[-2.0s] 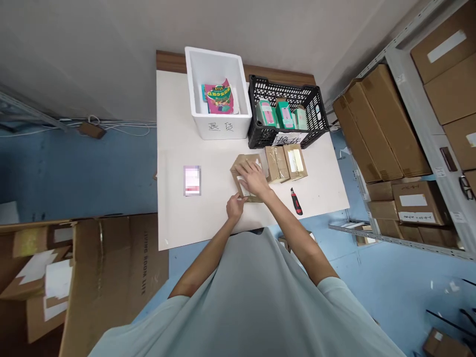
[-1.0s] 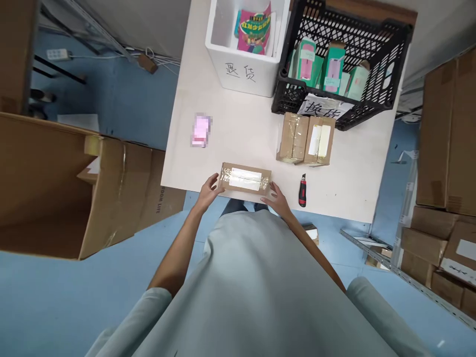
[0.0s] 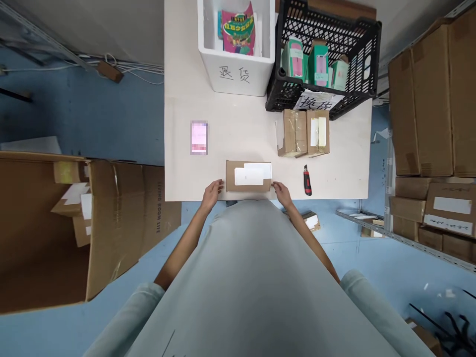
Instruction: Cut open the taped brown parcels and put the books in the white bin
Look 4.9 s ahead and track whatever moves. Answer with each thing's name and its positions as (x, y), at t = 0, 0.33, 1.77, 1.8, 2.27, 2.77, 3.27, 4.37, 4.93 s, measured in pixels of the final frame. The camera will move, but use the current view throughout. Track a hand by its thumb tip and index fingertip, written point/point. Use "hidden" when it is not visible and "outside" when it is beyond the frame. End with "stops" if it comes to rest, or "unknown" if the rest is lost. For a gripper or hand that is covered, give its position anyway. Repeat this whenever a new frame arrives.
long taped brown parcel: (248, 177) (249, 174) (249, 171) (249, 171) (248, 168) (251, 169) (259, 168) (229, 169) (245, 169)
left hand: (221, 182)/(225, 181) (228, 192)/(228, 185) (229, 179)/(228, 175) (228, 177)/(228, 176) (229, 174)/(228, 175) (232, 182)/(231, 180) (251, 189)/(250, 183) (209, 184)/(206, 183) (227, 183)/(225, 183)
right hand: (273, 182)/(270, 182) (267, 190)/(267, 186) (269, 179)/(268, 176) (269, 178)/(268, 176) (267, 175)/(266, 175) (271, 179)/(269, 183) (281, 179)/(279, 183) (237, 194)/(233, 189) (267, 186)/(263, 179)

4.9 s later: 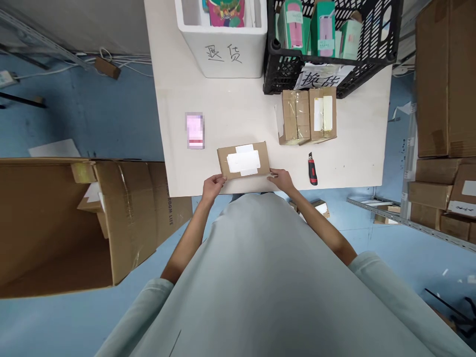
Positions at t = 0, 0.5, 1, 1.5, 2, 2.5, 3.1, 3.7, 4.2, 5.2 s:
long taped brown parcel: (243, 161) (241, 144) (245, 164) (246, 165) (246, 165) (246, 165) (248, 166) (249, 166) stops
red and black utility knife: (312, 170) (312, 170) (312, 170) (312, 170) (312, 170) (312, 170) (290, 159) (243, 169) (240, 168) (278, 166)
left hand: (226, 177)/(224, 177) (217, 146)/(215, 143) (224, 164)/(222, 161) (260, 142)/(253, 131) (294, 138)/(287, 132) (291, 137)/(288, 127) (223, 169)/(221, 160) (228, 172)/(230, 162) stops
right hand: (268, 177)/(264, 170) (267, 147)/(266, 143) (267, 163)/(267, 160) (324, 137)/(332, 134) (331, 140)/(329, 139) (312, 156)/(322, 151) (287, 161)/(288, 158) (240, 172)/(247, 169) (235, 170)/(244, 167) (268, 169)/(267, 171)

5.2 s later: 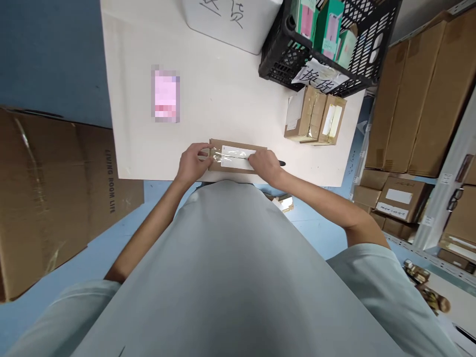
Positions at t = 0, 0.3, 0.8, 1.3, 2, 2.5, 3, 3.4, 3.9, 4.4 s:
long taped brown parcel: (237, 158) (238, 158) (234, 159) (238, 158) (249, 150) (243, 151) stops
red and black utility knife: (269, 161) (291, 166) (276, 164) (286, 163) (278, 159) (260, 163) (233, 168) (231, 169) (228, 175) (228, 172)
left hand: (211, 159)/(213, 147) (213, 159)/(214, 148) (215, 157)/(211, 148) (255, 171)/(263, 145) (242, 174)/(234, 126) (230, 142)/(229, 137) (230, 143)/(229, 138) (230, 143)/(230, 138) (227, 144)/(228, 140) (224, 144)/(228, 141)
right hand: (257, 162)/(254, 164) (288, 166)/(281, 168) (270, 164)/(267, 164) (282, 161)/(276, 162) (275, 157)/(268, 158) (258, 163)/(255, 157) (231, 170)/(232, 162) (230, 171)/(231, 163) (229, 177)/(232, 174) (233, 183)/(231, 181)

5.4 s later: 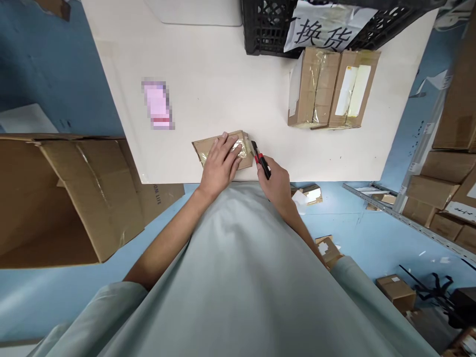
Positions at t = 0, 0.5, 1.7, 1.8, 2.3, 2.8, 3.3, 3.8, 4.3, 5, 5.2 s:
long taped brown parcel: (222, 152) (222, 152) (211, 158) (207, 160) (190, 163) (187, 160) (209, 159) (213, 159) (216, 157) (222, 156) (222, 156)
red and black utility knife: (263, 163) (255, 162) (261, 162) (256, 160) (243, 169) (240, 170) (213, 165) (205, 164) (227, 163) (272, 157) (275, 160)
left hand: (243, 159)/(246, 146) (241, 161)/(245, 147) (210, 168)/(214, 148) (202, 171)/(205, 150) (179, 173)/(171, 157) (166, 160)/(169, 150) (190, 164)/(193, 152) (193, 164)/(196, 151) (190, 163)/(194, 152) (200, 158)/(194, 147) (226, 161)/(221, 145)
right hand: (260, 164)/(255, 159) (255, 165)/(250, 158) (258, 164)/(255, 161) (253, 162)/(250, 160) (238, 161)/(238, 163) (236, 155)/(242, 163) (209, 168)/(213, 159) (203, 166)/(203, 159) (223, 163)/(226, 163) (271, 160)/(263, 157) (271, 164)/(262, 159)

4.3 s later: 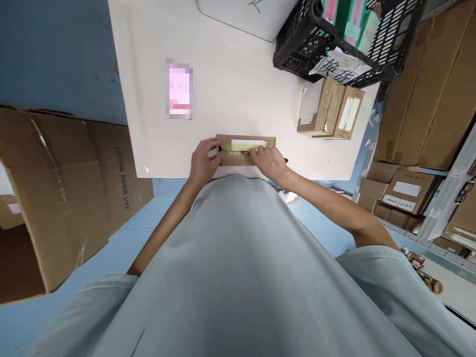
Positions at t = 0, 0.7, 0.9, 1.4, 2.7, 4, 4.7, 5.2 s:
long taped brown parcel: (245, 151) (250, 150) (254, 149) (253, 149) (258, 153) (258, 153) (272, 144) (269, 146)
red and black utility knife: (262, 156) (298, 154) (301, 157) (293, 154) (293, 161) (300, 160) (308, 154) (303, 157)
left hand: (219, 154)/(222, 144) (234, 150)/(226, 139) (258, 155)/(254, 140) (261, 150)/(257, 144) (278, 155)/(280, 145) (278, 162)/(284, 137) (272, 163)/(277, 137) (280, 151)/(279, 145)
right hand: (262, 155)/(257, 157) (296, 156)/(285, 154) (297, 159)/(285, 155) (286, 154)/(278, 153) (291, 163)/(287, 155) (297, 164)/(294, 158) (305, 154)/(299, 147) (300, 161)/(291, 153)

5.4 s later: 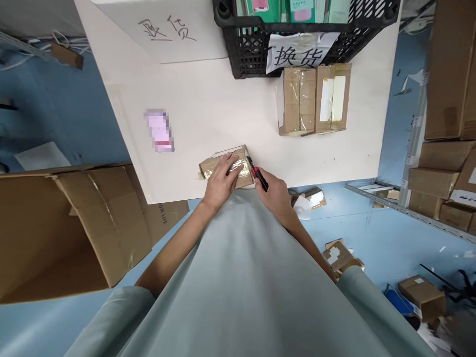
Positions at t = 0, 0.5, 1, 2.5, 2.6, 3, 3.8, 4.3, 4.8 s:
long taped brown parcel: (226, 168) (226, 170) (227, 172) (232, 151) (236, 148) (239, 146) (218, 165) (218, 158) (219, 163)
red and black utility knife: (260, 176) (254, 181) (255, 189) (276, 169) stops
left hand: (239, 173)/(244, 162) (238, 174)/(245, 167) (237, 172)/(243, 167) (183, 162)/(188, 158) (189, 158)/(202, 161) (202, 146)/(220, 157) (195, 177)/(191, 167) (198, 178)/(198, 165) (202, 187)/(197, 184)
right hand: (258, 179)/(252, 170) (253, 186)/(252, 172) (256, 200)/(259, 189) (245, 166)/(236, 153) (252, 163)/(247, 150) (269, 157)/(266, 147) (244, 168)/(239, 149) (244, 145)/(248, 135) (240, 149)/(243, 143)

